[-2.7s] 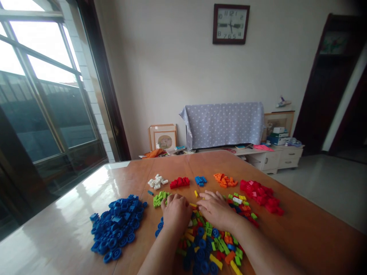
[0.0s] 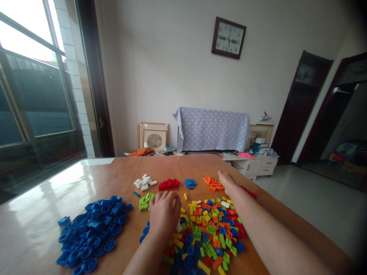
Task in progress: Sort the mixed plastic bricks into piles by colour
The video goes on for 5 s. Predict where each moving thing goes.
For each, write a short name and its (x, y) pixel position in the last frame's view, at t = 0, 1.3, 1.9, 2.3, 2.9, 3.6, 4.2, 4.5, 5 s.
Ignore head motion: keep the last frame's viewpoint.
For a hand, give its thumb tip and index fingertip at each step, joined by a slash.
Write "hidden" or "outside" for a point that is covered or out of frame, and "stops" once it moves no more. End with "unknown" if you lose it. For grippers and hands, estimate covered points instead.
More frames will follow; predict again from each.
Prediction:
left hand: (178, 199)/(179, 202) (178, 200)/(180, 203) (178, 201)/(179, 203) (181, 203)/(182, 206) (180, 212)/(183, 211) (170, 204)/(173, 203) (175, 211)/(177, 213) (176, 211)/(178, 216) (176, 211)/(180, 213)

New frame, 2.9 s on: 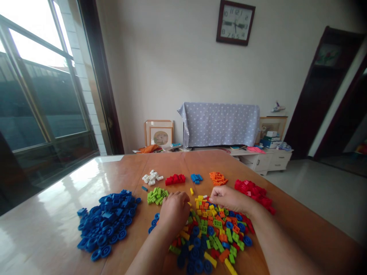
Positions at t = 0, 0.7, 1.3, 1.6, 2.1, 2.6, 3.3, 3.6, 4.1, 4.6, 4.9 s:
small yellow brick: hidden (186, 201) (186, 201) (186, 201) (186, 201) (186, 201) (186, 201) (186, 201) (186, 201) (186, 201) (176, 200)
small yellow brick: hidden (189, 203) (189, 203) (189, 203) (189, 203) (189, 203) (191, 196) (190, 196) stops
left hand: (186, 205)/(189, 205) (176, 198)/(179, 197) (181, 204)/(184, 206) (182, 204)/(185, 209) (182, 204)/(186, 206) (172, 195)/(173, 193) (177, 203)/(179, 205) (174, 199)/(177, 196) (179, 204)/(180, 202) (173, 199)/(176, 195) (178, 201)/(179, 196)
right hand: (210, 199)/(215, 201) (208, 195)/(208, 196) (204, 201)/(202, 203) (207, 203)/(207, 206) (205, 199)/(201, 198) (198, 203)/(193, 199) (192, 203)/(188, 195) (196, 201)/(193, 195) (202, 199)/(198, 190) (196, 200)/(191, 191) (191, 198)/(192, 197)

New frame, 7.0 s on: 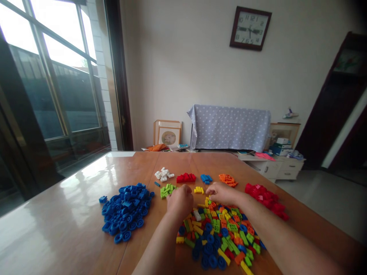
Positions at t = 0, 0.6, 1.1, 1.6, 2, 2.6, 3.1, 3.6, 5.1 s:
left hand: (188, 195)/(192, 194) (189, 195)/(191, 195) (189, 196)/(191, 195) (189, 197)/(192, 195) (188, 196)/(190, 194) (186, 191)/(188, 191) (187, 192)/(189, 192) (187, 191)/(188, 191) (218, 212)/(221, 212)
right hand: (212, 198)/(207, 195) (211, 192)/(211, 193) (211, 193)/(207, 190) (209, 189)/(206, 189) (203, 205)/(207, 208) (200, 184)/(202, 187) (207, 200)/(210, 200) (204, 185)/(207, 188) (238, 192)/(238, 198)

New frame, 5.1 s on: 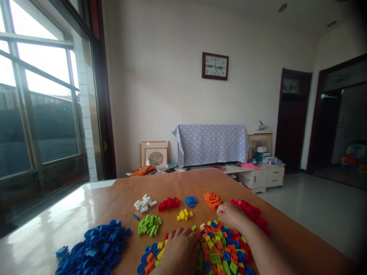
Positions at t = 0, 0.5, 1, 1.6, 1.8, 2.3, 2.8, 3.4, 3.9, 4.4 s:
white rectangular brick: hidden (227, 225) (227, 225) (217, 223) (213, 222) (203, 220) (192, 226) hidden hidden hidden
left hand: (198, 244)/(203, 244) (198, 243)/(201, 246) (198, 242)/(198, 246) (199, 247)/(200, 250) (198, 247)/(200, 250) (199, 239)/(197, 229) (188, 233)/(188, 229) (152, 197)/(149, 196) (145, 206)/(145, 204) (145, 202)/(144, 196)

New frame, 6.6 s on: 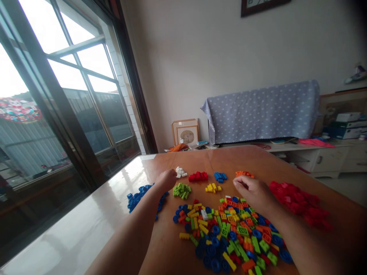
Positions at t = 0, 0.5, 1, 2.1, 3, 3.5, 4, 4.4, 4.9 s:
left hand: (176, 179)/(176, 178) (195, 192)/(195, 190) (194, 192)/(195, 194) (200, 198)/(201, 200) (197, 198)/(200, 198) (195, 197)/(198, 196) (187, 194)/(189, 194) (181, 193)/(183, 195) (184, 207)/(189, 205)
right hand: (236, 184)/(236, 187) (240, 180)/(245, 189) unknown

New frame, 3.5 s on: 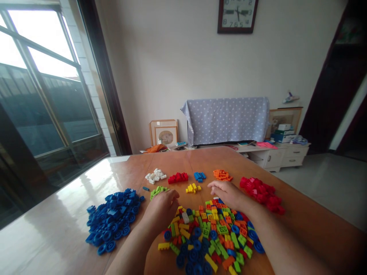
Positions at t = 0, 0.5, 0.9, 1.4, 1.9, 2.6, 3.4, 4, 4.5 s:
flat yellow brick: hidden hidden hidden hidden hidden hidden (187, 197) (202, 190) (201, 186)
left hand: (176, 201)/(179, 200) (168, 198)/(169, 198) (160, 198)/(162, 200) (164, 213)/(169, 210) (171, 225)/(172, 222) (171, 225)/(175, 218) (188, 204)/(185, 198) (177, 194)/(175, 190) (175, 198)/(176, 192)
right hand: (214, 189)/(208, 188) (221, 187)/(217, 185) (220, 183)/(225, 190) (217, 182)/(225, 191) (216, 181)/(221, 189) (214, 183)/(217, 191) (190, 201)/(189, 201) (202, 190)/(202, 188) (199, 186)/(199, 184)

